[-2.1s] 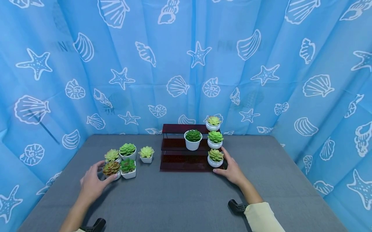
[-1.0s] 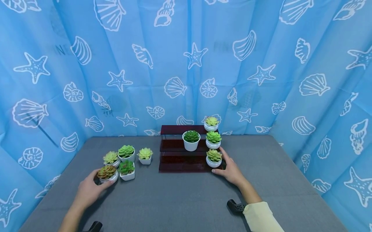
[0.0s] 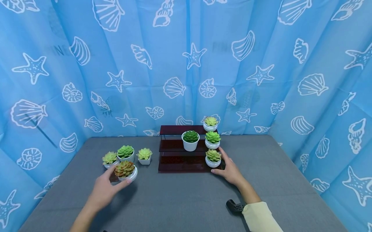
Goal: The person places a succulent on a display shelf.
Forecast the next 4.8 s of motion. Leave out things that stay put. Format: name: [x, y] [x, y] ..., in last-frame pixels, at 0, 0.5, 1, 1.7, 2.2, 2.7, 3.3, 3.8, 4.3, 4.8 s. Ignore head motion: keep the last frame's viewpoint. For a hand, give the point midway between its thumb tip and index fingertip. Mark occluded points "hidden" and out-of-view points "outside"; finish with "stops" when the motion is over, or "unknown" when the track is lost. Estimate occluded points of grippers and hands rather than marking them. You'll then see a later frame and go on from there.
red-brown succulent in round white pot: [126, 171] [147, 179] [165, 180] [181, 170] [186, 163] [189, 160] stops
left hand: [130, 171] [153, 179] [170, 181] [184, 170] [189, 164] [191, 161] [192, 160] [183, 166] [166, 173] [151, 181]

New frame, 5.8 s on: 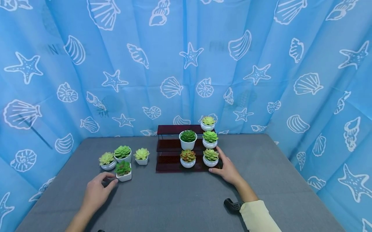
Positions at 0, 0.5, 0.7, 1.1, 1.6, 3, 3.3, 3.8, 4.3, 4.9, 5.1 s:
dark green succulent in square white pot: [123, 171] [123, 171] [124, 170] [125, 170] [137, 173] [164, 159] stops
left hand: [120, 179] [123, 172] [124, 171] [127, 171] [139, 174] [165, 159] [166, 158] [164, 159] [155, 164] [144, 166] [142, 166]

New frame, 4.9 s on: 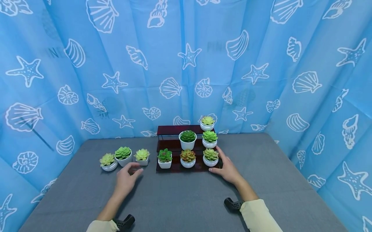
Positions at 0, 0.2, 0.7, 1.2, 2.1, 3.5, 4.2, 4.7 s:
pale green succulent in square white pot: [142, 157] [142, 157] [142, 157] [142, 157] [143, 155] [149, 149] [154, 144] [159, 141]
left hand: [145, 167] [142, 166] [141, 163] [143, 160] [145, 158] [150, 150] [156, 145] [160, 142]

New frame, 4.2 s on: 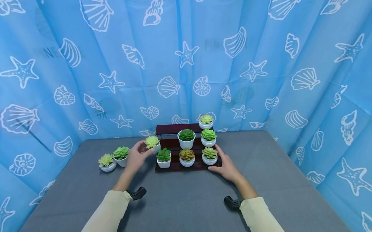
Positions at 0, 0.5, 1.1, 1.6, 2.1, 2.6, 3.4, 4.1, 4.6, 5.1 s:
pale green succulent in square white pot: [153, 144] [158, 141] [162, 140] stops
bright green succulent in tall round white pot: [121, 155] [121, 155] [121, 155] [121, 155] [121, 155] [121, 155] [121, 155] [121, 155] [125, 154] [128, 149]
left hand: [155, 145] [159, 141] [162, 140] [164, 141] [155, 145] [146, 156] [128, 167] [123, 164] [126, 161] [129, 155]

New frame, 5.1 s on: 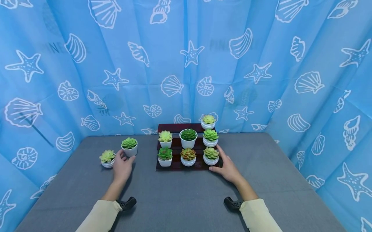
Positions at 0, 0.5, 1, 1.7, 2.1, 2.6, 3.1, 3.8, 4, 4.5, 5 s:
bright green succulent in tall round white pot: [130, 146] [131, 143] [131, 142] [132, 138] [137, 130] [148, 122] [155, 122] [162, 121] [164, 120] [170, 121] [178, 121]
left hand: [131, 153] [132, 146] [132, 142] [134, 138] [140, 129] [150, 122] [157, 121] [162, 120] [164, 120] [169, 122] [176, 122]

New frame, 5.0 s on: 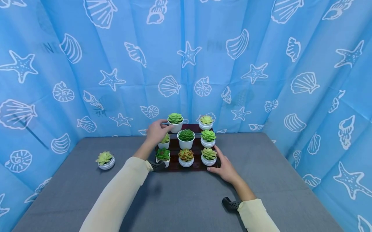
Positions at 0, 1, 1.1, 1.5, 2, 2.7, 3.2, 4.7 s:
left hand: [174, 123] [181, 123] [181, 123] [173, 124] [160, 129] [137, 141] [122, 145] [109, 158]

